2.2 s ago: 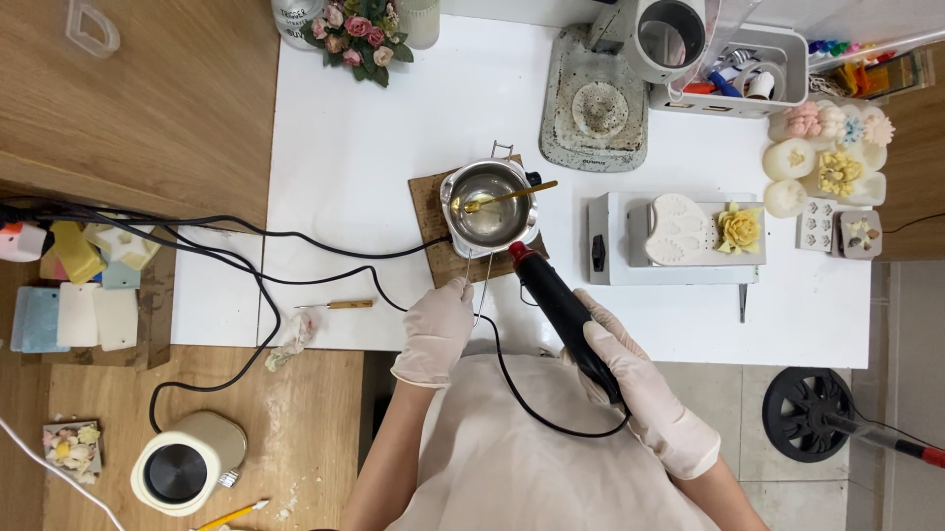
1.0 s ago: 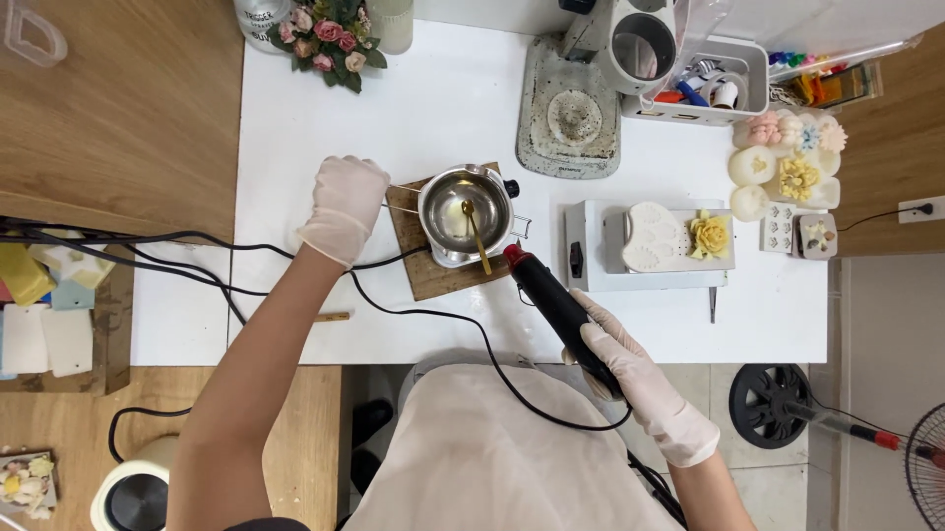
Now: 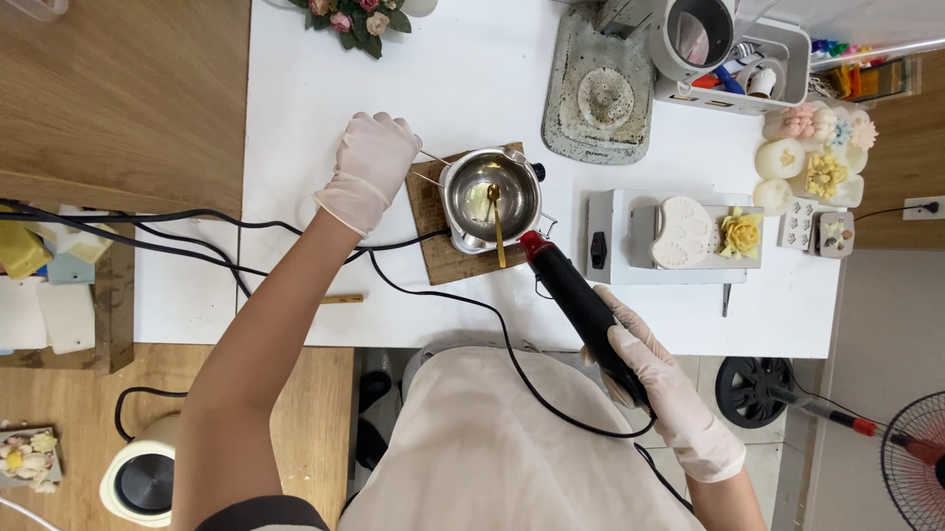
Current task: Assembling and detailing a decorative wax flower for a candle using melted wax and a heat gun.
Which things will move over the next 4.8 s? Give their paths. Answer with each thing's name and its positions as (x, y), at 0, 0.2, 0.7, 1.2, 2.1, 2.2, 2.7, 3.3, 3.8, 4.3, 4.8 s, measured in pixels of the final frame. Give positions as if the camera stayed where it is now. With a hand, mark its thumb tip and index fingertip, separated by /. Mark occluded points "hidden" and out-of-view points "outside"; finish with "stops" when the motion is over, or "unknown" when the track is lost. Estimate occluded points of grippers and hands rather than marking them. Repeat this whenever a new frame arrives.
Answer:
steel melting pot with wire handle: (490, 198) (488, 195) (488, 199) (479, 203) (471, 208) (474, 210) (465, 188) (479, 201) (469, 199) stops
black heat gun with red nozzle: (580, 310) (572, 318) (584, 311) (567, 320) (568, 311) (571, 318) (575, 349) (540, 340) (387, 381) (251, 306) (257, 294)
left hand: (377, 153)/(391, 149) (378, 145)/(391, 144) (382, 144)/(390, 137) (387, 139)/(399, 135) (395, 132)/(406, 131) (388, 143)/(399, 143) (366, 217)/(369, 209) (421, 303)/(394, 301) (381, 367)/(376, 364) (252, 283)/(237, 293) (277, 276)/(221, 287)
right hand: (617, 329)/(599, 291) (613, 337)/(594, 298) (615, 334)/(598, 295) (607, 338)/(587, 302) (607, 329)/(585, 293) (608, 339)/(586, 297) (638, 368)/(587, 326) (586, 348)/(550, 324) (502, 465)/(467, 384) (559, 350)/(534, 314) (545, 281)/(555, 238)

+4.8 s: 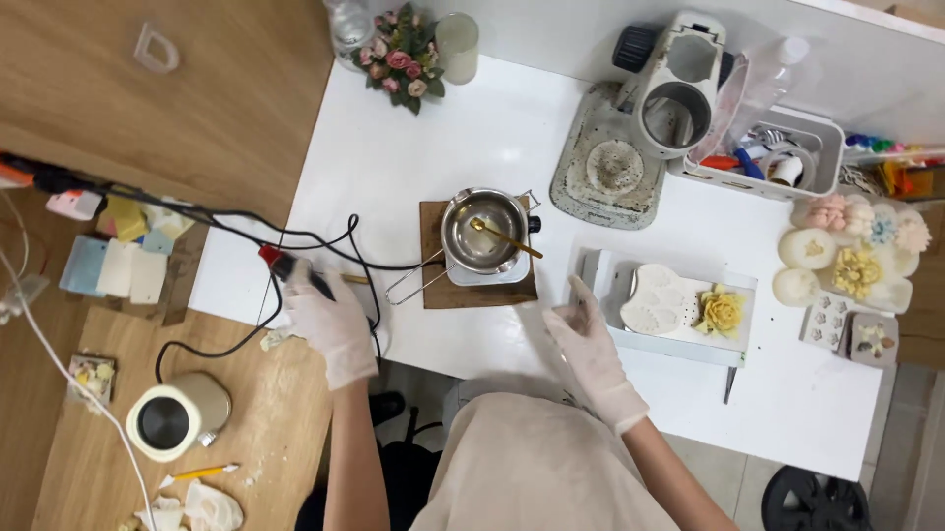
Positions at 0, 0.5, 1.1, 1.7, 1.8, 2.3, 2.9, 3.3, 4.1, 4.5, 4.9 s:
steel melting pot with wire handle: (484, 230) (493, 231) (529, 224) (638, 264) (650, 270) (688, 290) (691, 305) (672, 285) (651, 275) (654, 277) (668, 280)
long gold spoon: (505, 237) (517, 229) (543, 208) (742, 291) (783, 310) (793, 328) (742, 340) (768, 343) (783, 357) (798, 355) (771, 333)
left hand: (323, 267)/(281, 267) (456, 259)/(473, 305) (494, 279)/(491, 314) (576, 324)/(564, 355) (584, 329)/(572, 360) (617, 352)/(605, 378) (617, 365)/(608, 386) (608, 344)/(603, 362) (597, 337)/(587, 354) (600, 337)/(590, 351) (604, 337)/(597, 357)
right hand: (546, 317)/(569, 282) (536, 243)/(536, 236) (567, 238)/(553, 231) (770, 320)/(747, 311) (792, 320)/(766, 314) (777, 342)/(752, 334) (741, 340)/(719, 336) (774, 348)/(750, 344) (756, 368)/(740, 361) (784, 367)/(767, 359) (758, 346)/(741, 338)

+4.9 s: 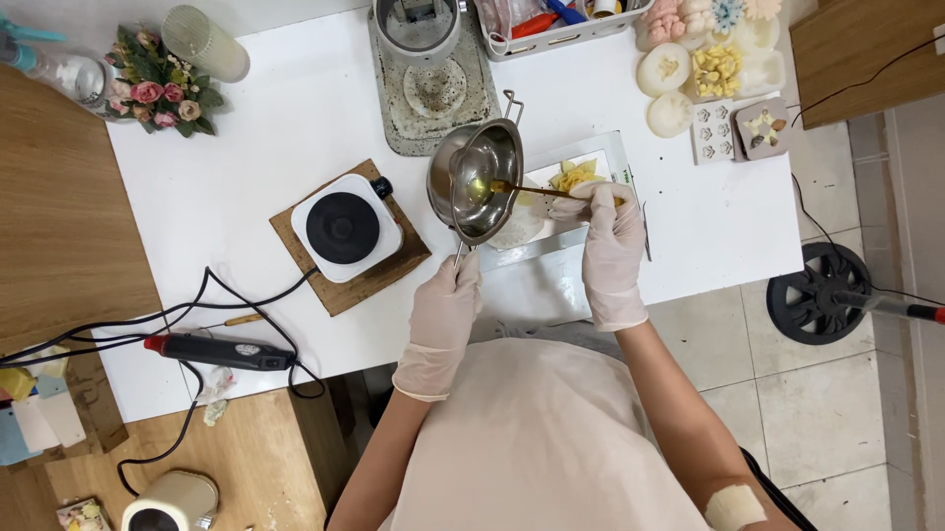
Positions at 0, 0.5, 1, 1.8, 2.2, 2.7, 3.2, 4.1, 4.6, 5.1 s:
long gold spoon: (546, 192) (538, 196) (564, 190) (579, 201) (578, 202) (575, 202) (578, 199) (545, 192) (568, 192) (586, 199)
right hand: (605, 192)/(588, 192) (588, 190)/(571, 193) (625, 183)/(606, 187) (629, 201)/(614, 203) (618, 206)/(607, 209) (610, 207)/(601, 209) (604, 206)/(600, 210) (592, 188)/(576, 190) (629, 188)/(610, 193) (640, 198)/(623, 200)

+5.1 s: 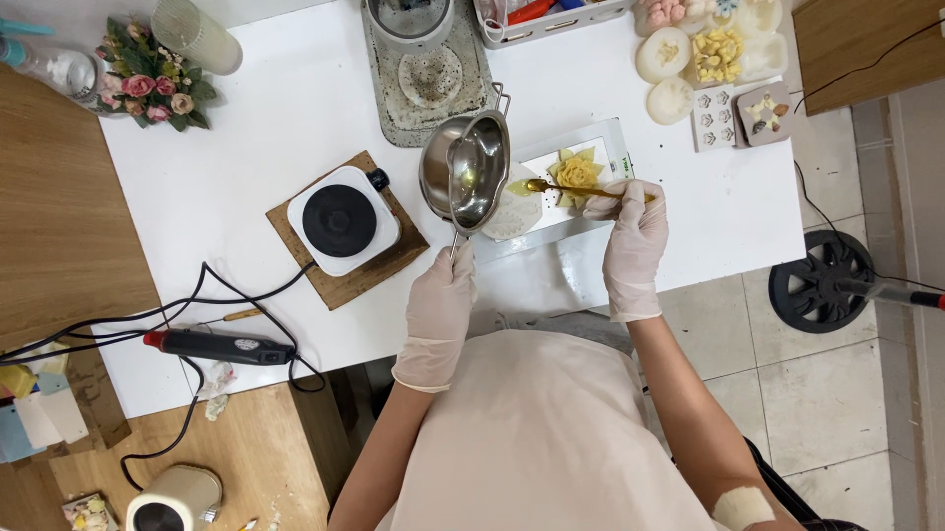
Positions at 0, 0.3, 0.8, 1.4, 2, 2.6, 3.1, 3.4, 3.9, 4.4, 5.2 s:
steel melting pot with wire handle: (465, 170) (463, 170) (459, 175) (340, 217) (324, 210) (332, 214) stops
long gold spoon: (582, 190) (585, 186) (519, 192) (361, 207) stops
metal tweezers: (649, 228) (649, 228) (649, 228) (649, 228) (670, 202) (616, 256) (553, 217) (542, 210) (545, 208) stops
left hand: (465, 249)/(476, 269) (467, 251)/(475, 273) (465, 251)/(473, 278) (346, 273)/(393, 293) (335, 262)/(380, 275) (402, 265)/(384, 240) (515, 248)/(490, 204) (513, 246)/(493, 212) (515, 245)/(494, 204) stops
right hand: (635, 188)/(618, 190) (643, 181)/(626, 185) (576, 180)/(556, 185) (691, 191)/(703, 190) (664, 206)/(680, 200) (609, 245)/(618, 240) (544, 214)/(538, 211) (533, 209)/(530, 211) (533, 206)/(530, 210) (537, 201)/(532, 207) (540, 203)/(534, 204)

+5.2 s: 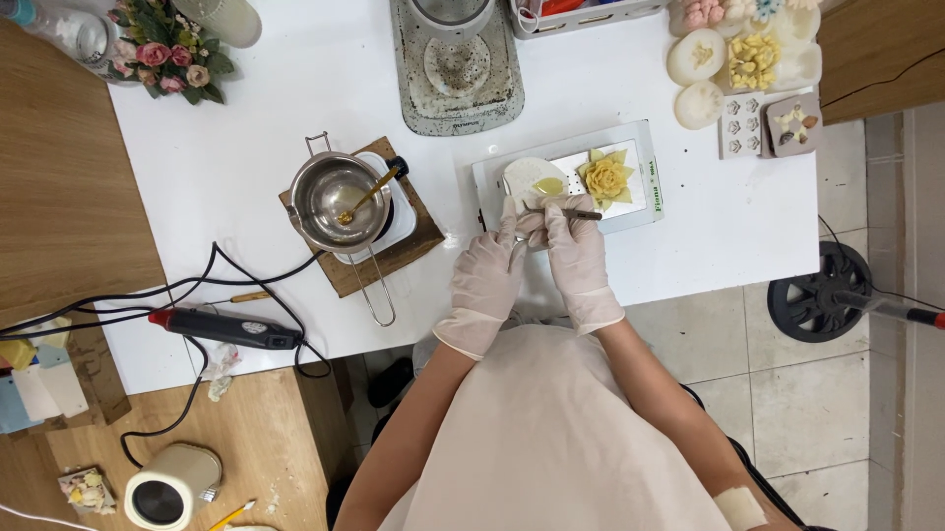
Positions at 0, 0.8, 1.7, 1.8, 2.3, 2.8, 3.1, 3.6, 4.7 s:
steel melting pot with wire handle: (340, 202) (340, 202) (354, 204) (355, 202) (360, 199) (363, 199) stops
metal tweezers: (569, 214) (425, 216) (335, 177) (329, 168) (344, 152) (340, 153) (344, 145) (363, 144) (370, 140)
left hand: (522, 251)/(506, 203) (370, 292)/(321, 280) (371, 277)/(405, 274) (369, 275)/(405, 272) (371, 274)/(404, 271) stops
right hand: (551, 208)/(544, 208) (408, 214)/(406, 213) (338, 177)/(336, 164) (329, 176)/(327, 168) (355, 165)/(363, 154) (345, 170)/(351, 163) (348, 154)/(348, 146) (369, 153)/(376, 144) (375, 150)/(385, 136)

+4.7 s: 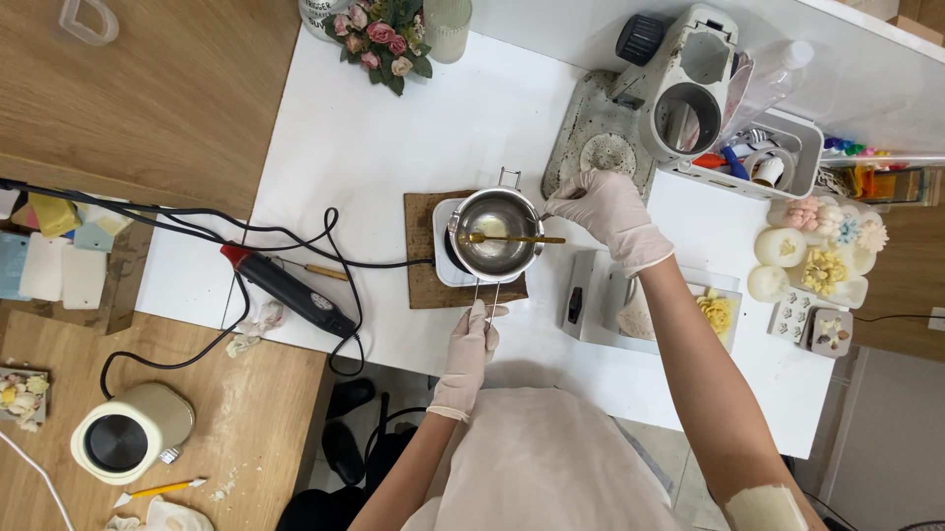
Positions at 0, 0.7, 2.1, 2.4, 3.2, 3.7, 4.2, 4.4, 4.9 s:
steel melting pot with wire handle: (495, 233) (493, 233) (495, 234) (495, 234) (496, 240) (499, 230) (489, 242) (528, 253) (528, 253)
metal tweezers: (561, 204) (564, 206) (553, 231) (566, 224) (567, 219) (554, 338) (802, 411) (803, 403) (739, 357)
left hand: (478, 303)/(505, 314) (479, 303)/(505, 314) (484, 305)/(511, 316) (482, 308)/(508, 318) (478, 307)/(505, 322) (467, 304)/(487, 315) (441, 306)/(435, 308) (435, 319)/(411, 317) (586, 410)/(554, 401)
right hand: (550, 210)/(560, 203) (558, 209)/(562, 205) (540, 230)/(548, 222) (560, 231)/(567, 224) (576, 227)/(575, 219) (582, 347)/(569, 345) (803, 436)/(793, 419) (798, 423)/(792, 407) (751, 373)/(742, 373)

